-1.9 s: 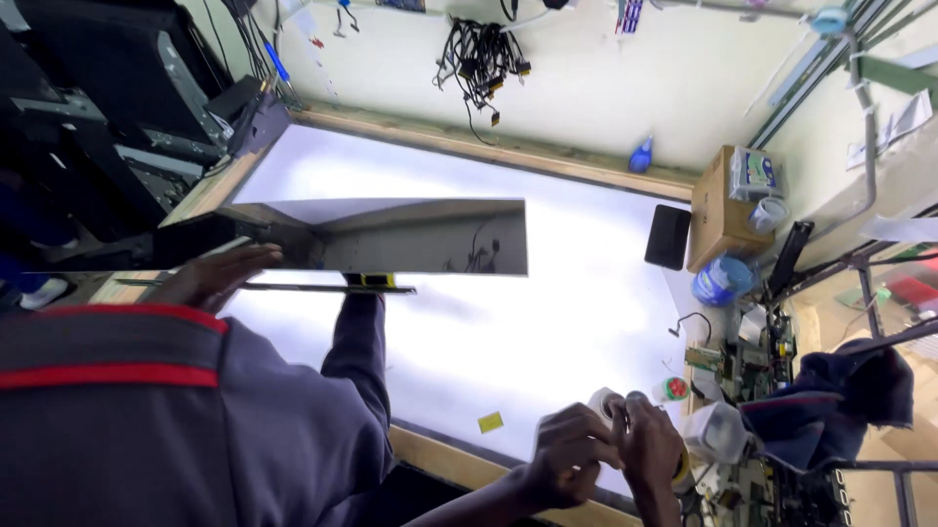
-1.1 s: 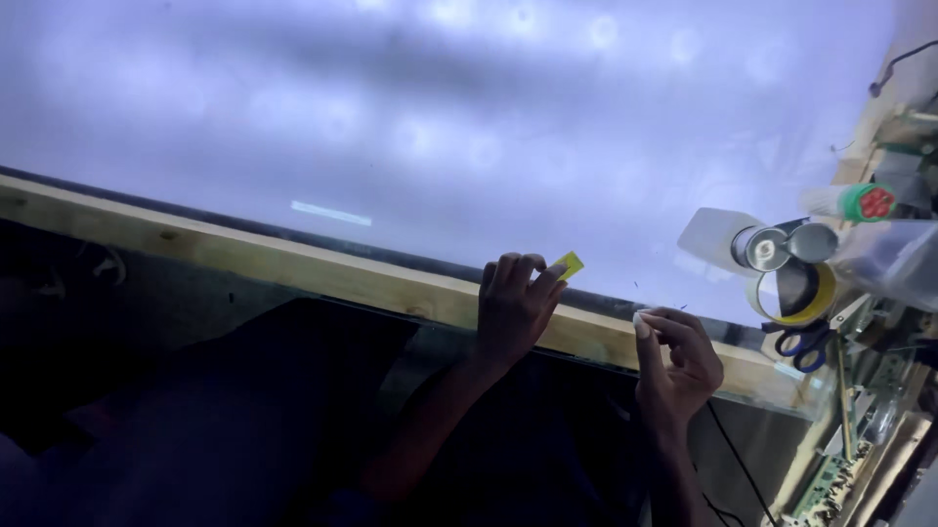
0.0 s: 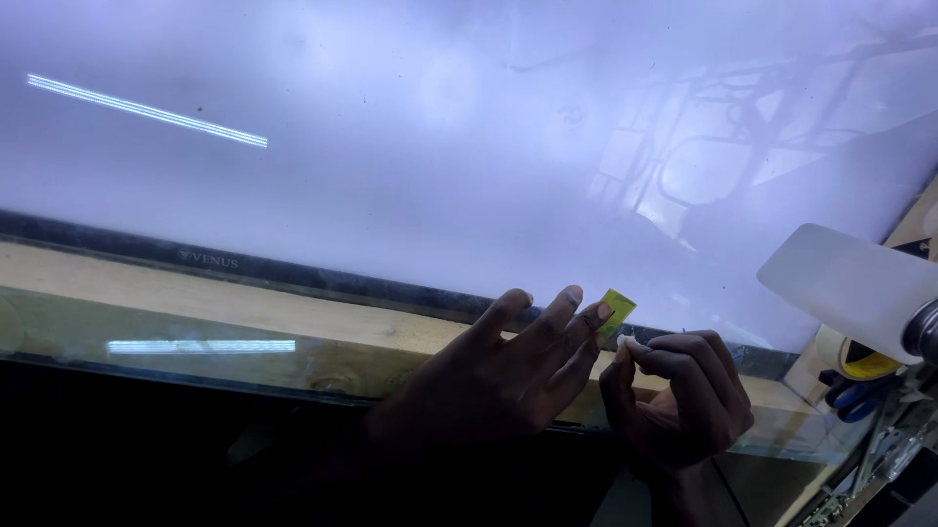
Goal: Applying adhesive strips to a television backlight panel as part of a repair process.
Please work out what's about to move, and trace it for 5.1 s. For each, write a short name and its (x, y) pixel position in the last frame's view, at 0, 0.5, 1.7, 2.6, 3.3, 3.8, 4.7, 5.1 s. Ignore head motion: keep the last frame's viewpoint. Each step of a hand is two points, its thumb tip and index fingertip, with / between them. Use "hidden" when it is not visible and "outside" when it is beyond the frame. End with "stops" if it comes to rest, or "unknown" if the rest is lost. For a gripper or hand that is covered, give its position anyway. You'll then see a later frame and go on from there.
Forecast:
small yellow flexible circuit film: (616, 309) (620, 304) (614, 309) (636, 310) (647, 317) (543, 368) (448, 485) (378, 488)
small white cotton wad: (626, 343) (613, 339) (614, 344) (636, 338) (658, 346) (678, 313) outside (739, 475)
left hand: (581, 349)/(592, 327) (582, 349)/(593, 332) (581, 354)/(588, 337) (585, 355)/(606, 324) (589, 349)/(603, 337) (514, 423)/(535, 383) (418, 503)/(433, 498) (363, 499)/(373, 503)
right hand: (628, 331)/(632, 359) (615, 336)/(616, 353) (618, 334)/(621, 364) (639, 329)/(642, 348) (666, 334)/(669, 361) (672, 349)/(662, 347) outside (739, 481)/(721, 486)

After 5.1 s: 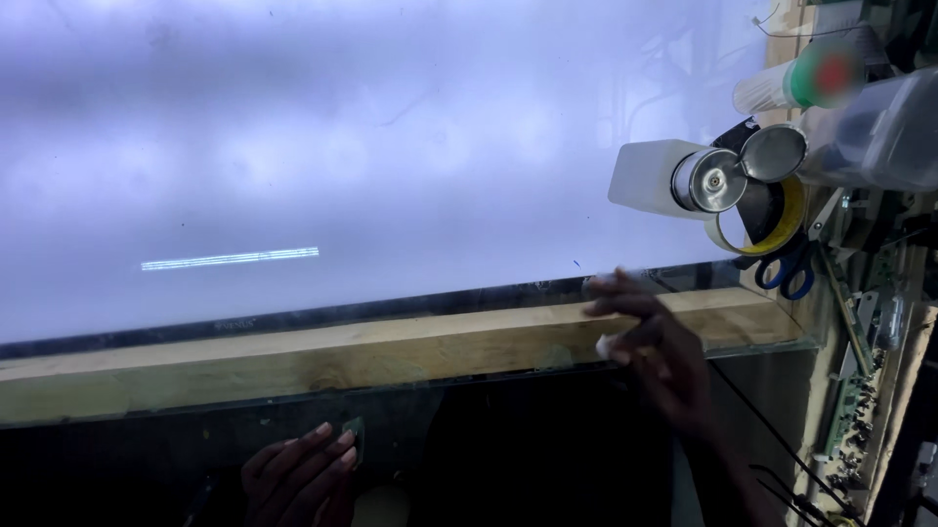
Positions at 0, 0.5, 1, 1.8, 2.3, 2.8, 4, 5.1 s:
small yellow flexible circuit film: (355, 436) (354, 440) hidden hidden (451, 357) (501, 287) (483, 272) (492, 277)
small white cotton wad: (605, 347) (490, 500) (553, 298) (546, 295) (542, 294) (555, 281) (509, 290) (523, 290)
left hand: (350, 449)/(358, 451) (360, 465)/(362, 464) (366, 470)/(365, 469) (334, 498)/(339, 495) (463, 380)/(466, 376) (491, 325)/(499, 309) (477, 302)/(486, 297) (483, 296)/(493, 295)
right hand: (604, 352)/(596, 361) (513, 453)/(513, 458) (543, 338)/(542, 342) (432, 513)/(446, 517) (538, 291)/(542, 292) (555, 285)/(552, 279) (505, 285)/(515, 298) (518, 285)/(525, 305)

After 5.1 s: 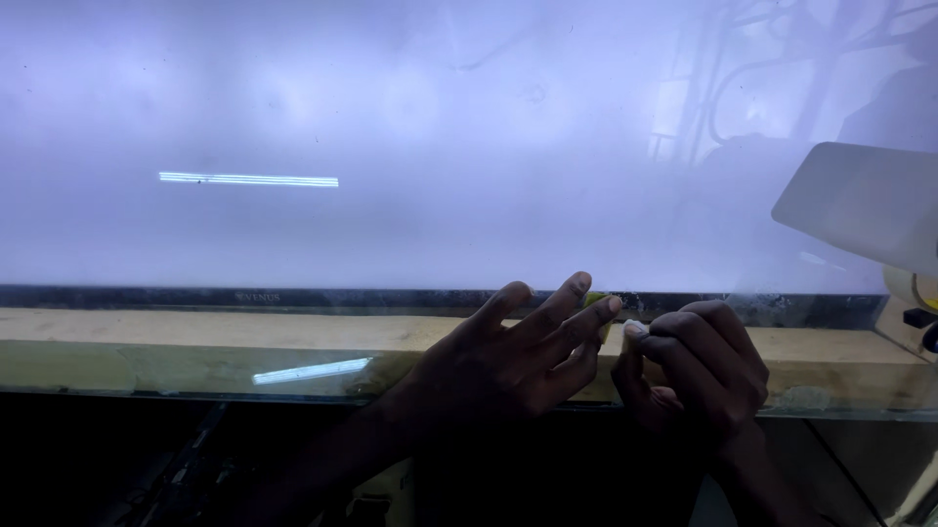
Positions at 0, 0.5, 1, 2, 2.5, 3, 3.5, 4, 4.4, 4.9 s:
small white cotton wad: (633, 329) (630, 319) (624, 316) (633, 314) (625, 303) (650, 319) (629, 335) (625, 342) (614, 333) (618, 337)
left hand: (586, 336)/(595, 333) (587, 332)/(593, 331) (588, 331)/(591, 334) (584, 333)/(593, 326) (585, 337)/(587, 327) (578, 327)/(592, 324) (575, 331)/(589, 314) stops
right hand: (628, 321)/(632, 347) (629, 315)/(635, 336) (621, 312)/(625, 338) (631, 307)/(634, 332) (625, 300)/(628, 319) (648, 305)/(654, 338) (622, 330)/(623, 349) (625, 337)/(626, 352) (616, 334)/(616, 350) (617, 338)/(615, 350)

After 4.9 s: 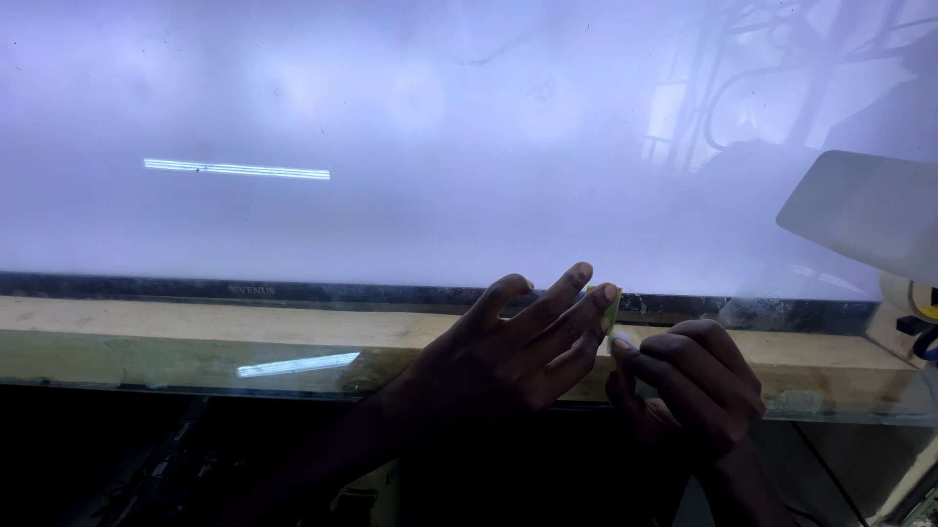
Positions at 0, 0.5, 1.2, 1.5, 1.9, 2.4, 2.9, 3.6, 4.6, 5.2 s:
small yellow flexible circuit film: (611, 307) (606, 308) (626, 366) (594, 311) (593, 311) (592, 314) (582, 299) (586, 298) (599, 304) (595, 301)
small white cotton wad: (621, 341) (644, 343) (693, 357) outside outside outside (594, 319) (605, 316) (627, 309) (620, 291)
left hand: (589, 332)/(592, 321) (585, 325)/(606, 325) (615, 364)/(611, 373) (577, 300)/(573, 294) (542, 332)/(563, 324) (548, 341)/(576, 335) (553, 337)/(575, 324) (557, 331)/(573, 317) (561, 330)/(588, 329) (560, 341)/(595, 331)
right hand: (620, 342)/(618, 353) (645, 340)/(655, 361) (707, 357)/(713, 372) outside outside outside (593, 324)/(602, 341) (608, 314)/(609, 337) (622, 308)/(627, 330) (624, 297)/(620, 308)

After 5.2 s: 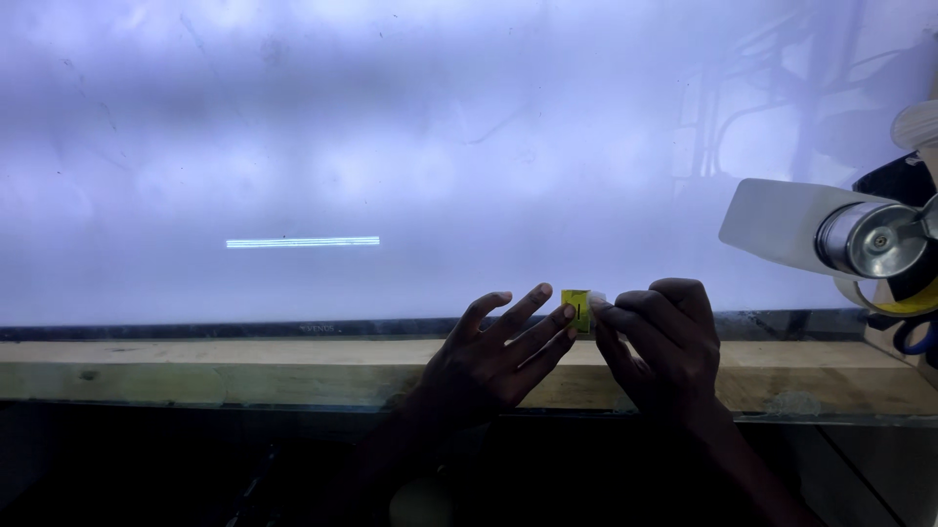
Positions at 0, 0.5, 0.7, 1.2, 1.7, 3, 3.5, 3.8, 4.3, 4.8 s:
small yellow flexible circuit film: (576, 310) (578, 319) (586, 328) (590, 327) (592, 335) (680, 373) (676, 371) (697, 387) outside hidden
small white cotton wad: (596, 302) (618, 305) (652, 338) (690, 353) (684, 346) (684, 349) (681, 350) (690, 360) (692, 390) (682, 405)
left hand: (554, 346)/(578, 334) (549, 346)/(577, 341) (553, 354)/(581, 353) (594, 346)/(588, 306) (601, 341)/(585, 323) (684, 387)/(635, 369) (681, 384)/(632, 368) (704, 406)/(648, 401) outside unknown
right hand: (599, 306)/(598, 315) (617, 306)/(617, 317) (653, 336)/(656, 347) (691, 347)/(697, 368) (685, 338)/(694, 363) (679, 343)/(694, 363) (676, 348)/(691, 361) (691, 350)/(697, 372) (691, 390)/(696, 411) (680, 403)/(684, 422)

